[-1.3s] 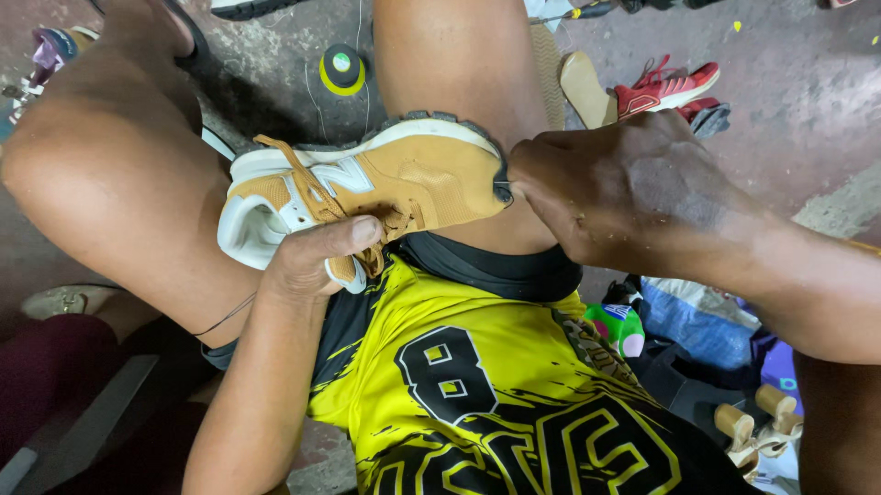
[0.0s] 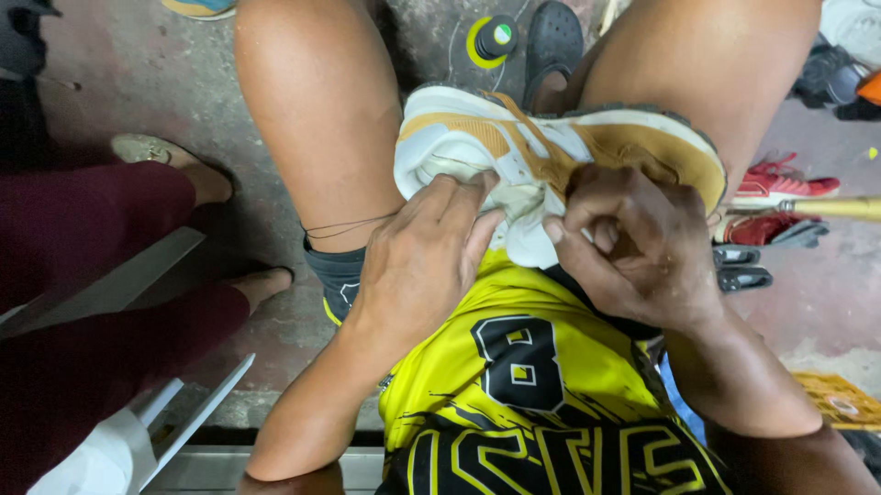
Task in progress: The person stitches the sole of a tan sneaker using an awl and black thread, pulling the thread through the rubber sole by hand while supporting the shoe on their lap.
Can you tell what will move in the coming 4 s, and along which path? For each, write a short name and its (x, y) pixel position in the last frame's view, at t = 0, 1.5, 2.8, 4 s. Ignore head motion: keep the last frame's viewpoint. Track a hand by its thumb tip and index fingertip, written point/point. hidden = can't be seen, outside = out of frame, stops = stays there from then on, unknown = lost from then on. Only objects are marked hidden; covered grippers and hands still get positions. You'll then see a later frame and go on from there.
tan sneaker: (557, 155) (491, 164) (476, 162) (482, 162)
wooden-handled stitching awl: (823, 208) (758, 198) hidden (701, 195)
black thread: (347, 226) (635, 229) (285, 228) (285, 225)
left hand: (496, 224)/(485, 189) (475, 224)/(487, 185) (463, 212)/(477, 185) (462, 201)/(474, 170)
right hand: (546, 224)/(575, 221) (783, 226)/(769, 187) (733, 229)/(719, 192) (732, 214)/(734, 193)

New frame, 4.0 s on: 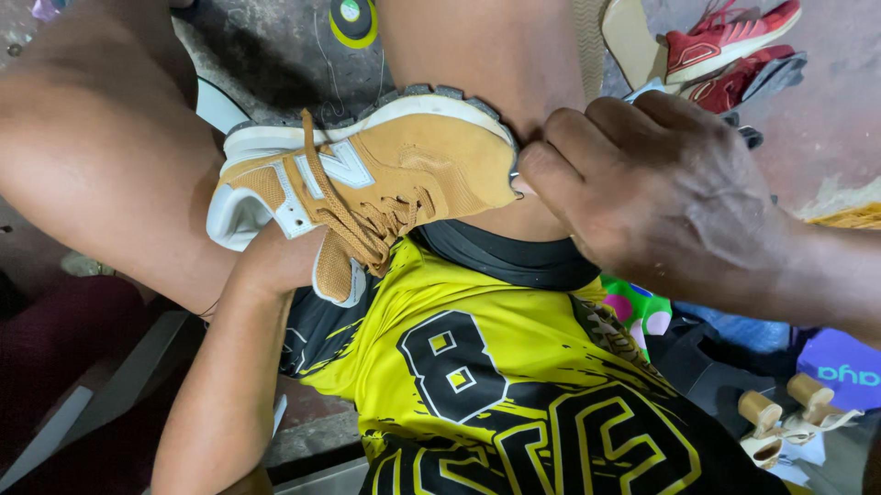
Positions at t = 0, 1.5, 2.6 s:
tan sneaker: (368, 179) (419, 155) (377, 175)
wooden-handled stitching awl: (516, 175) (576, 184) (674, 140)
black thread: (208, 311) (554, 182) (523, 190)
left hand: (362, 225)/(365, 188) (573, 190)/(576, 148) (535, 174)/(527, 166)
right hand: (561, 180)/(550, 160) (579, 213)/(627, 159) (580, 182)/(588, 176)

